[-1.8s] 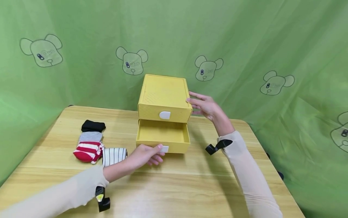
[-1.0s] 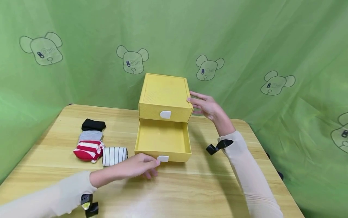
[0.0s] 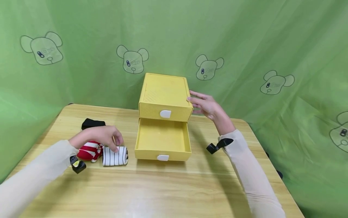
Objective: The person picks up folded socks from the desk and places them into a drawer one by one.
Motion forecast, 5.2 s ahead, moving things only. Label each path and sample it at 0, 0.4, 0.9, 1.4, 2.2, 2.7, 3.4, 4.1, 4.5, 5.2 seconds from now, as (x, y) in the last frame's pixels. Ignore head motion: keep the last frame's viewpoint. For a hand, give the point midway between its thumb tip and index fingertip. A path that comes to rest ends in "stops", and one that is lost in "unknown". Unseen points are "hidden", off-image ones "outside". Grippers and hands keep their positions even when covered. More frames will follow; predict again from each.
white socks with thin black stripes: (115, 156) (116, 156) (116, 153) (119, 134) (150, 129) (167, 132) (175, 138) stops
left hand: (130, 148) (127, 153) (127, 150) (130, 132) (159, 125) (177, 128) (186, 135) (186, 138) (186, 136) (176, 121)

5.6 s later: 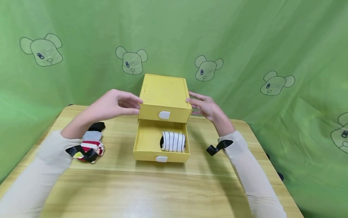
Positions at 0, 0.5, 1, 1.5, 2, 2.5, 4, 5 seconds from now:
folded black socks: (96, 127) (96, 127) (96, 127) (96, 127) (93, 125) (94, 126) (116, 113) (148, 135)
left hand: (149, 108) (120, 105) (103, 112) (98, 120) (99, 123) (99, 125) (122, 111) (155, 131)

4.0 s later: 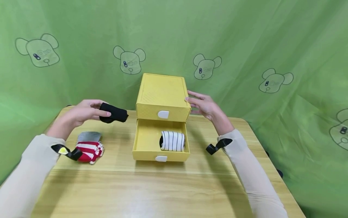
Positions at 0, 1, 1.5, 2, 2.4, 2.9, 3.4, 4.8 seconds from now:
folded black socks: (114, 113) (147, 135) (150, 138) (150, 141) (149, 143) (149, 142) (148, 138) (148, 138)
left hand: (121, 111) (154, 131) (158, 134) (159, 137) (159, 139) (159, 139) (170, 134) (176, 161)

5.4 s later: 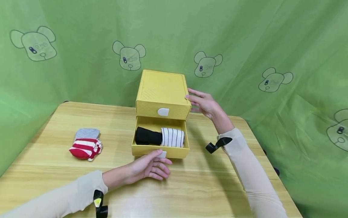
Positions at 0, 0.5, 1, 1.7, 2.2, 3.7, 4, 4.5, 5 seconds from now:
yellow drawer with white handle: (160, 148) (161, 144) (161, 137) (160, 126) stops
yellow drawer with white handle: hidden hidden hidden (171, 137) (171, 137) (159, 135) (159, 136) (159, 143) (158, 149)
left hand: (176, 157) (176, 152) (175, 143) (175, 129) (175, 127) (167, 138) (167, 139) (168, 148) (167, 155)

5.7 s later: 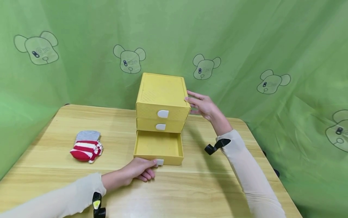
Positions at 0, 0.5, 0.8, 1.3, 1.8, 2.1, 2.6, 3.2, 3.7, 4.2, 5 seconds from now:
folded gray socks: (88, 136) (88, 136) (88, 136) (88, 136) (88, 136) (90, 136) (91, 134) (99, 129) (105, 126) (116, 128) (140, 136)
left hand: (166, 163) (163, 168) (150, 145) (113, 125) (98, 132) (97, 135) (97, 133) (104, 126) (110, 121) (122, 123) (144, 131)

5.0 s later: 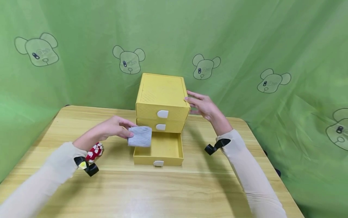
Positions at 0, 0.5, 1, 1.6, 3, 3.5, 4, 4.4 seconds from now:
folded gray socks: (140, 137) (149, 139) (159, 143) (166, 146) (169, 146) stops
left hand: (144, 131) (153, 134) (162, 137) (169, 139) (171, 141) (172, 142) (171, 142) (168, 140)

